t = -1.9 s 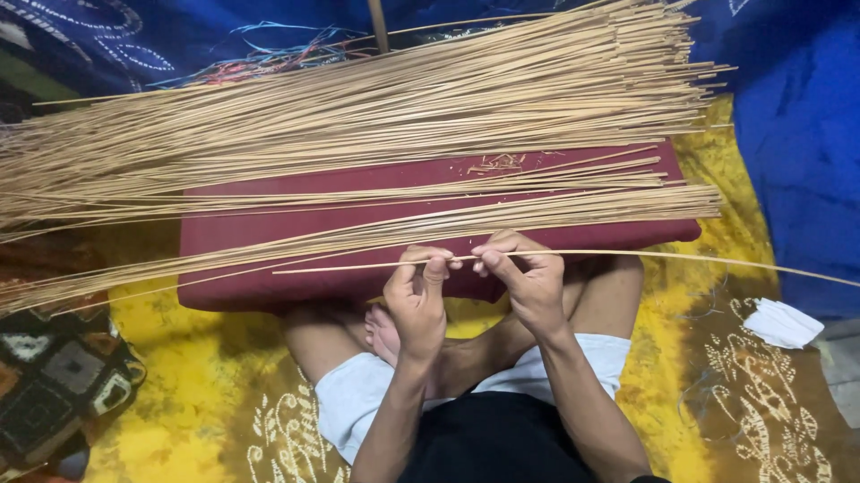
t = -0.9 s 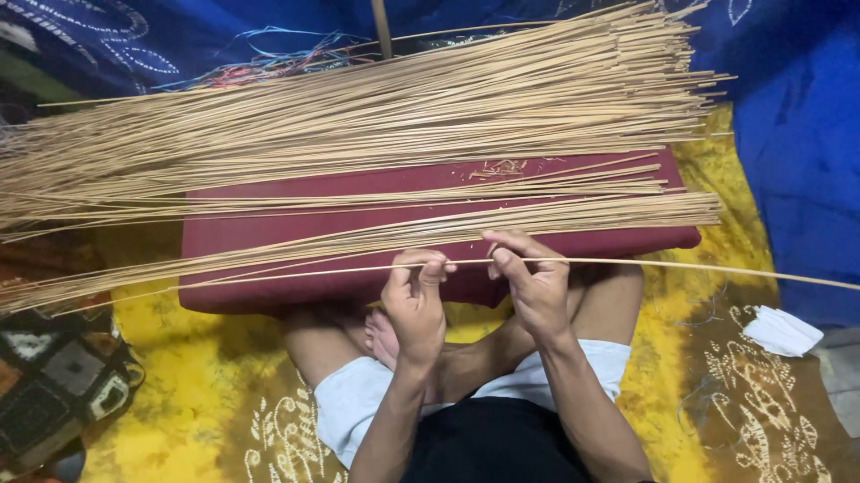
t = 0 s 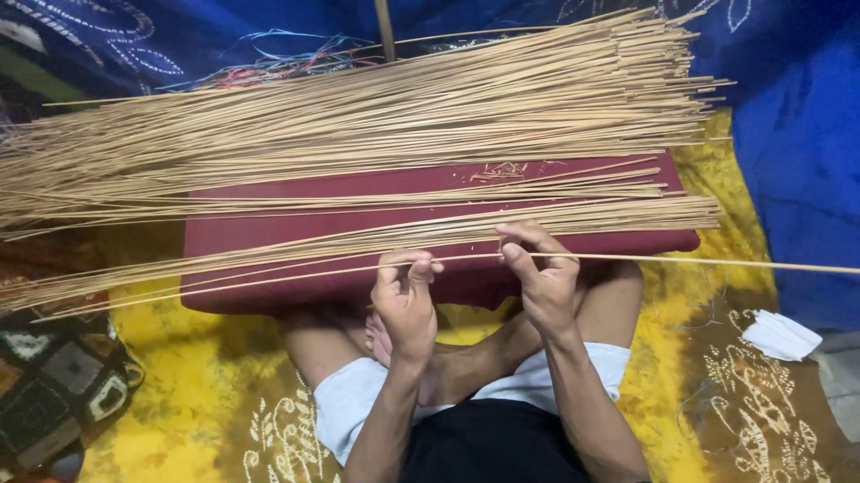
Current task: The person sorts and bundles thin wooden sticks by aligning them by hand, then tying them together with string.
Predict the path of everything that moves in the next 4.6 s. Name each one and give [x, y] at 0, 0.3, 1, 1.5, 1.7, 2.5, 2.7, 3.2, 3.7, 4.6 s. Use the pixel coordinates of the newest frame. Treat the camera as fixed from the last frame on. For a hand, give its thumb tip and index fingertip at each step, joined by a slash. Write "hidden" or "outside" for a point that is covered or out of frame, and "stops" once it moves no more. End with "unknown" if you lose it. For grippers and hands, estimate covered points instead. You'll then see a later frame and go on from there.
single thin wooden stick: [484, 255] [455, 259] [433, 258] [426, 262] [424, 264] [417, 267] [412, 268] [411, 265] [402, 271] [385, 262]
left hand: [423, 254]/[429, 256] [431, 254]/[435, 257] [424, 251]/[431, 257] [422, 253]/[430, 260] [426, 255]/[432, 262] [439, 258]/[443, 262] [435, 258]/[441, 261] [431, 255]/[436, 261] [445, 260]/[451, 262] [419, 251]/[417, 248]
right hand: [500, 244]/[495, 228] [496, 247]/[488, 236] [503, 244]/[492, 230] [499, 254]/[495, 238] [508, 249]/[501, 235] [507, 250]/[504, 231] [513, 248]/[509, 228] [541, 240]/[528, 223] [526, 243]/[510, 235] [545, 243]/[527, 229]

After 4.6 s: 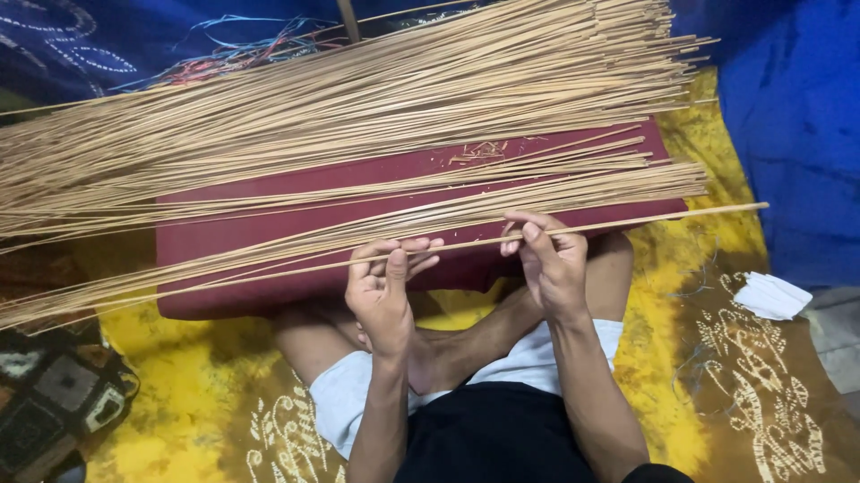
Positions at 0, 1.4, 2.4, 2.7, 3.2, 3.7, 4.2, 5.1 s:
single thin wooden stick: [363, 260] [337, 261] [319, 259] [318, 259] [323, 266] [323, 269] [318, 274] [328, 287]
left hand: [396, 247]/[394, 243] [416, 248]/[404, 243] [419, 241]/[404, 242] [409, 240]/[397, 244] [412, 248]/[400, 252] [444, 248]/[422, 251] [434, 252]/[412, 256] [464, 256]/[442, 263]
right hand: [527, 228]/[508, 214] [507, 254]/[499, 240] [527, 232]/[506, 249] [517, 251]/[511, 226] [597, 234]/[519, 240] [515, 249]/[507, 250] [525, 245]/[498, 248] [539, 229]/[516, 260]

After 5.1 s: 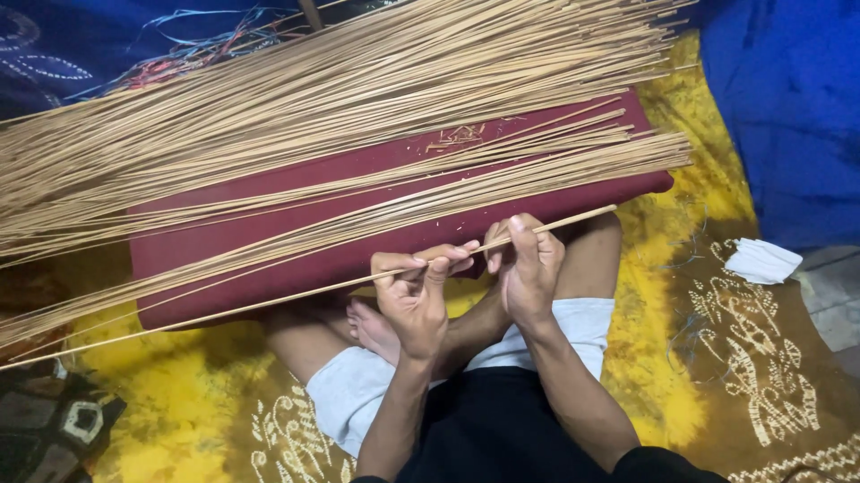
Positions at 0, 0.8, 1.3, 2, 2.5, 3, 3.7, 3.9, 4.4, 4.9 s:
single thin wooden stick: [304, 294] [294, 283] [287, 288] [288, 293] [292, 295] [285, 290] [275, 292] [273, 295] [277, 297] [281, 285]
left hand: [442, 252]/[420, 261] [429, 249]/[401, 255] [418, 250]/[391, 259] [423, 252]/[396, 261] [430, 253]/[400, 260] [421, 250]/[392, 257] stops
right hand: [518, 219]/[496, 251] [483, 240]/[477, 243] [494, 246]/[470, 237] [496, 239]/[477, 240] [489, 245]/[484, 242] [479, 234]/[469, 243] [480, 242]/[472, 241] [477, 243]/[471, 242] [480, 251]/[490, 260] [478, 256]/[490, 264]

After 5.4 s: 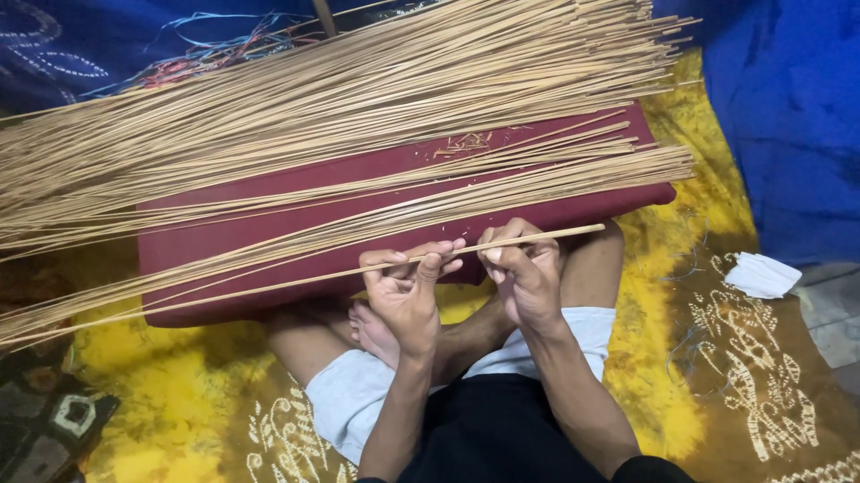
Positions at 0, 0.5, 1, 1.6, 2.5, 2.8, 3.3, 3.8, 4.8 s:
single thin wooden stick: [296, 283] [296, 284] [261, 259] [266, 266] [282, 262] [265, 264] [256, 251] stops
left hand: [432, 249]/[401, 257] [430, 247]/[399, 255] [383, 218]/[355, 228] [424, 221]/[395, 229] [406, 232]/[376, 238] [425, 230]/[390, 235] [418, 229]/[386, 231] stops
right hand: [485, 254]/[495, 263] [475, 261]/[484, 270] [471, 151]/[484, 155] [471, 211]/[466, 214] [502, 216]/[480, 215] [489, 222]/[481, 220] [494, 227]/[476, 240] [487, 238]/[481, 233] [499, 235]/[479, 235]

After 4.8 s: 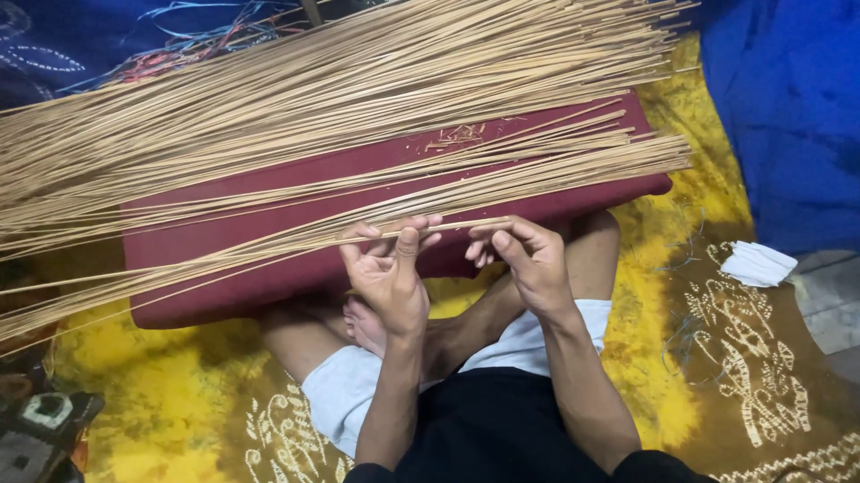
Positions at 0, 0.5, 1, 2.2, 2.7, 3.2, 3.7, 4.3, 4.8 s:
single thin wooden stick: [249, 255] [251, 266] [252, 263] [329, 195] [333, 189] hidden hidden hidden hidden
small bundle of thin wooden sticks: [321, 185] [321, 185] [321, 185] [321, 185] [321, 185] [331, 189] [328, 188] [330, 175] [341, 170]
left hand: [408, 225]/[375, 233] [419, 229]/[386, 237] [420, 228]/[387, 236] [224, 213]/[228, 223] [247, 196]/[224, 190] [305, 207]/[295, 196] [318, 216]/[305, 194] [307, 192]/[295, 186] [346, 181]/[324, 182]
right hand: [494, 232]/[473, 233] [466, 236]/[467, 220] [471, 237]/[472, 222] [650, 116]/[663, 110] [625, 120]/[649, 105] [517, 139]/[519, 127] [442, 161]/[442, 146] [422, 164]/[436, 154] [495, 146]/[503, 136]

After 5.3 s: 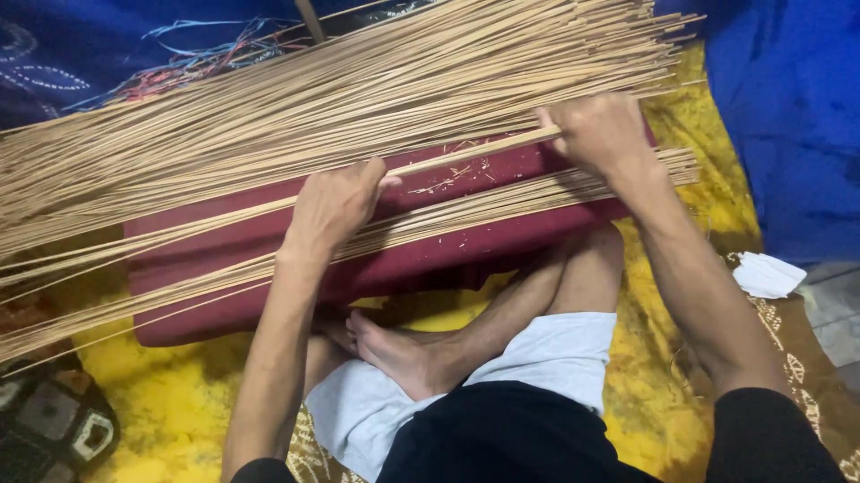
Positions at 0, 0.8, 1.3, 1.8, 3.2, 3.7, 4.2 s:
small bundle of thin wooden sticks: [336, 188] [341, 185] [359, 190] [395, 180] [382, 220] hidden hidden
left hand: [384, 182]/[371, 181] [439, 173]/[407, 166] [413, 189]/[393, 178] [280, 226]/[249, 231] [360, 251]/[337, 214] [358, 250]/[324, 229] [343, 243]/[317, 231]
right hand: [558, 141]/[572, 135] [642, 65]/[558, 89] [509, 142]/[547, 155] [617, 109]/[645, 149] [539, 205]/[550, 164] [544, 209]/[552, 160] [568, 168]/[596, 160]

